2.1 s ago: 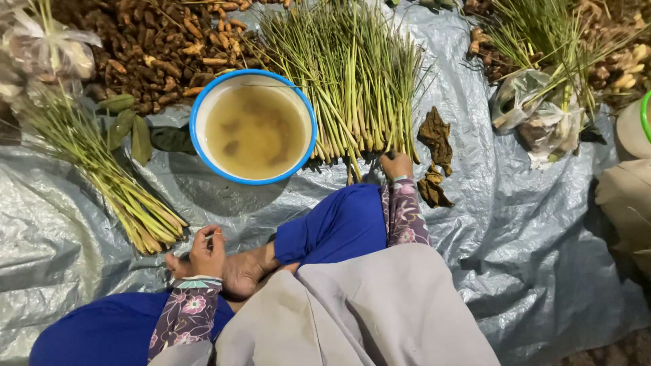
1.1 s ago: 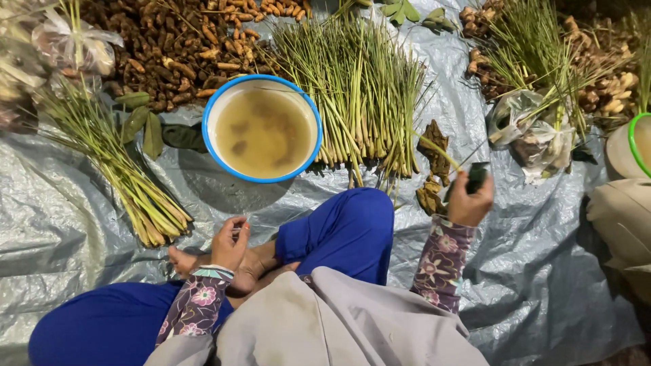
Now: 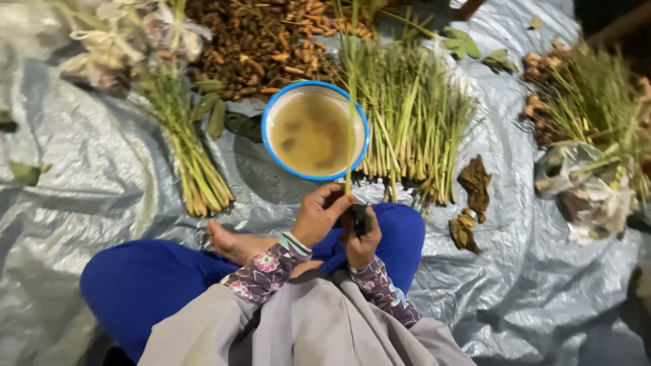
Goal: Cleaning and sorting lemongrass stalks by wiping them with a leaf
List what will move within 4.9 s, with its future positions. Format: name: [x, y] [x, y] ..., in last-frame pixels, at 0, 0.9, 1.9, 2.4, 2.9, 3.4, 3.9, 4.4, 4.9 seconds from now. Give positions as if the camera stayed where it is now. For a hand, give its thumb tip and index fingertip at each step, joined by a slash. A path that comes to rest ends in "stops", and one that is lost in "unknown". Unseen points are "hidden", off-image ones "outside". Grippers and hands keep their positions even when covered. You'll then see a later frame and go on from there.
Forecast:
dark green wiping leaf: [359, 218] [264, 207] [272, 178] [270, 180] [266, 186] [274, 179] [279, 174] [285, 170] [291, 167]
lemongrass stalk: [352, 107] [257, 155] [274, 171] [269, 183] [264, 193] [271, 193] stops
left hand: [351, 196]/[351, 187] [255, 218]/[259, 212] [268, 236]/[271, 231] [263, 234]/[266, 233] [262, 223]/[261, 230] [260, 230]/[267, 222] [260, 236]/[266, 227] [258, 242]/[266, 233] [255, 244]/[262, 238]
right hand: [347, 221]/[356, 209] [268, 207]/[262, 202] [274, 169]/[267, 171] [273, 173]/[266, 176] [266, 181]/[258, 182] [275, 171]/[267, 172] [279, 167]/[271, 166] [286, 161]/[278, 159] [294, 156]/[286, 154]

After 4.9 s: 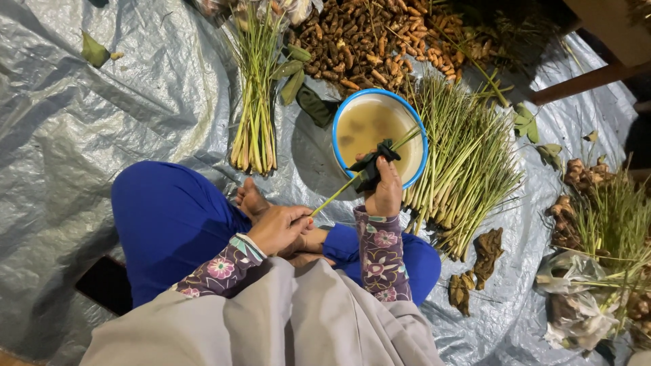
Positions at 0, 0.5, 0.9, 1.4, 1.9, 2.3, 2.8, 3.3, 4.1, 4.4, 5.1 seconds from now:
dark green wiping leaf: [372, 166] [378, 164] [386, 162] [392, 163] [405, 164] [435, 171] [337, 177] [350, 175] [358, 174] [361, 174] [373, 175]
lemongrass stalk: [348, 184] [348, 184] [346, 185] [345, 186] [345, 187] [325, 165] [340, 162] [354, 171] [354, 178] [354, 181] [351, 193]
left hand: [308, 221]/[315, 219] [305, 221]/[314, 217] [300, 219]/[309, 218] [295, 217]/[303, 214] [294, 219]/[302, 214] [298, 199]/[304, 192] [323, 182]/[324, 182] [331, 197]/[334, 194] [330, 210]/[335, 206] [325, 216]/[328, 211] [316, 223]/[317, 219]
right hand: [381, 158]/[373, 152] [387, 156]/[379, 149] [395, 154]/[388, 148] [401, 155]/[393, 147] [417, 157]/[408, 150] [455, 169]/[445, 156] [336, 179]/[328, 170] [345, 176]/[336, 173] [361, 170]/[354, 157] [365, 169]/[357, 155] [379, 166]/[369, 153]

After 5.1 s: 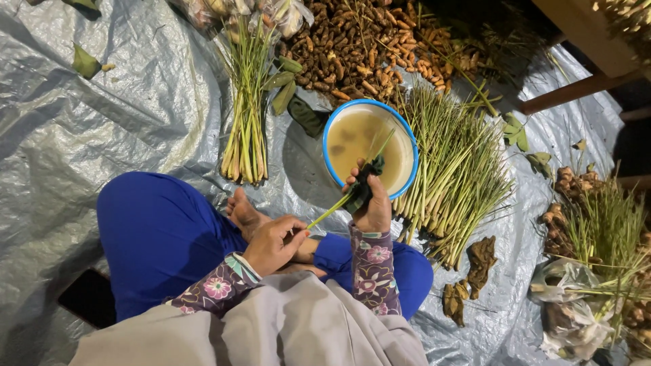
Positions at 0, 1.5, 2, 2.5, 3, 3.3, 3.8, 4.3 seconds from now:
dark green wiping leaf: [363, 183] [322, 179] [321, 178] [338, 180] [344, 179] [344, 180] [351, 178] [361, 172]
lemongrass stalk: [341, 201] [328, 169] [332, 174] [335, 189] [336, 195] [335, 198] [332, 205] [332, 207]
left hand: [306, 232]/[306, 228] [310, 195]/[312, 202] [312, 201]/[314, 207] [313, 216]/[313, 222] [311, 222]/[309, 225] [310, 226]/[308, 227] [304, 232]/[301, 233] [298, 236]/[295, 236]
right hand: [368, 175]/[359, 162] [327, 186]/[344, 175] [324, 184]/[321, 184] [342, 177]/[340, 181] [351, 173]/[349, 181] [353, 175]/[349, 178] [359, 172]/[356, 178] [369, 167]/[368, 174]

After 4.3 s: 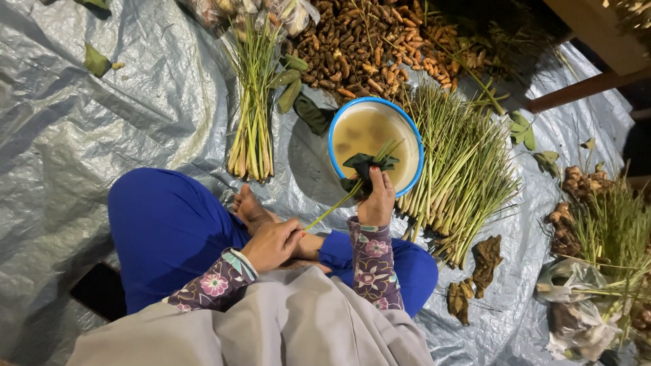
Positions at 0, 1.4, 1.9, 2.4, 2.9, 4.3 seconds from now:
dark green wiping leaf: [365, 171] [394, 178] [310, 201] [307, 208] [356, 195] [348, 186]
lemongrass stalk: [336, 205] [266, 158] [318, 152] [271, 159] [252, 196] [320, 214]
left hand: [302, 234]/[299, 233] [267, 168]/[269, 169] [312, 180]/[311, 175] [300, 187]/[293, 184] [264, 197]/[259, 198] [323, 213]/[325, 212]
right hand: [373, 165]/[372, 172] [421, 170]/[401, 166] [313, 190]/[315, 201] [305, 209]/[309, 218] [366, 194]/[362, 194] [356, 183]/[351, 178]

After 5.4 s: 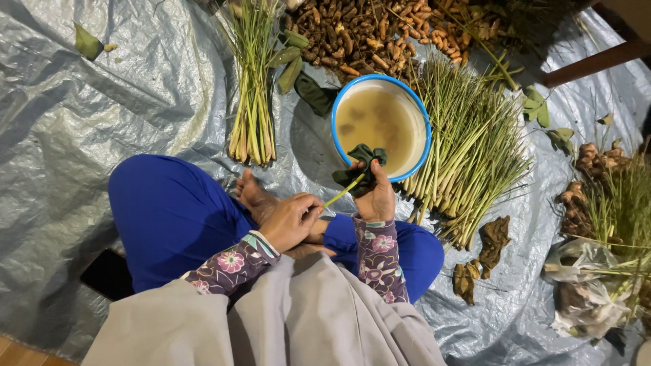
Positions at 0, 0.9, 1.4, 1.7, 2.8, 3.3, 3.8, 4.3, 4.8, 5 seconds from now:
dark green wiping leaf: [360, 168] [380, 166] [334, 173] [328, 171] [360, 166] [381, 159] [401, 157] [396, 158] [404, 157] [401, 159]
lemongrass stalk: [319, 208] [311, 192] [318, 185] [317, 184] [327, 199] [331, 203] [331, 206] [327, 198] stops
left hand: [320, 209]/[322, 208] [312, 194]/[318, 193] [326, 183]/[330, 181] [324, 185]/[327, 181] [331, 197]/[334, 195] [335, 200]/[339, 200] [332, 204]/[337, 203] [329, 196]/[333, 199] stops
right hand: [374, 159]/[366, 162] [416, 164]/[391, 148] [335, 177]/[348, 171] [336, 175]/[332, 181] [370, 160]/[365, 159] [396, 159]/[391, 157] [418, 153]/[413, 147] [417, 151]/[404, 153] [426, 154]/[413, 146] [419, 155]/[413, 142]

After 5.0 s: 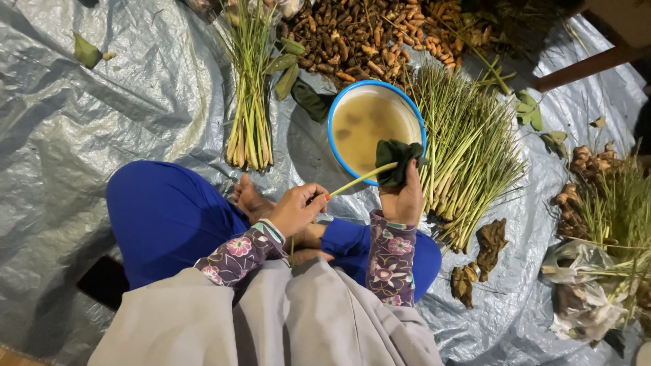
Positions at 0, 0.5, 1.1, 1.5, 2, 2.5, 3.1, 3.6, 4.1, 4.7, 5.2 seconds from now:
dark green wiping leaf: [398, 162] [356, 170] [364, 166] [393, 161] [415, 166] [405, 172] [349, 172] [361, 173] [387, 170] [381, 189] [384, 182]
lemongrass stalk: [323, 199] [329, 174] [334, 195] [341, 202] [341, 202] [329, 193] [327, 180] [330, 196] [325, 197] [304, 163] [359, 100]
left hand: [324, 197]/[329, 200] [331, 171]/[334, 175] [341, 188]/[345, 192] [342, 201]/[346, 206] [344, 202]/[342, 206] [332, 193]/[332, 194] [334, 179]/[337, 180] [338, 192]/[338, 197] [331, 195]/[331, 198] [318, 167]/[312, 167] [360, 202]/[368, 194]
right hand: [415, 157]/[409, 145] [366, 169]/[356, 160] [374, 165]/[371, 161] [404, 160]/[401, 158] [413, 159]/[414, 161] [418, 157]/[408, 167] [349, 177]/[344, 174] [363, 168]/[361, 169] [391, 162]/[391, 161] [367, 186]/[373, 179] [389, 172]/[387, 174]

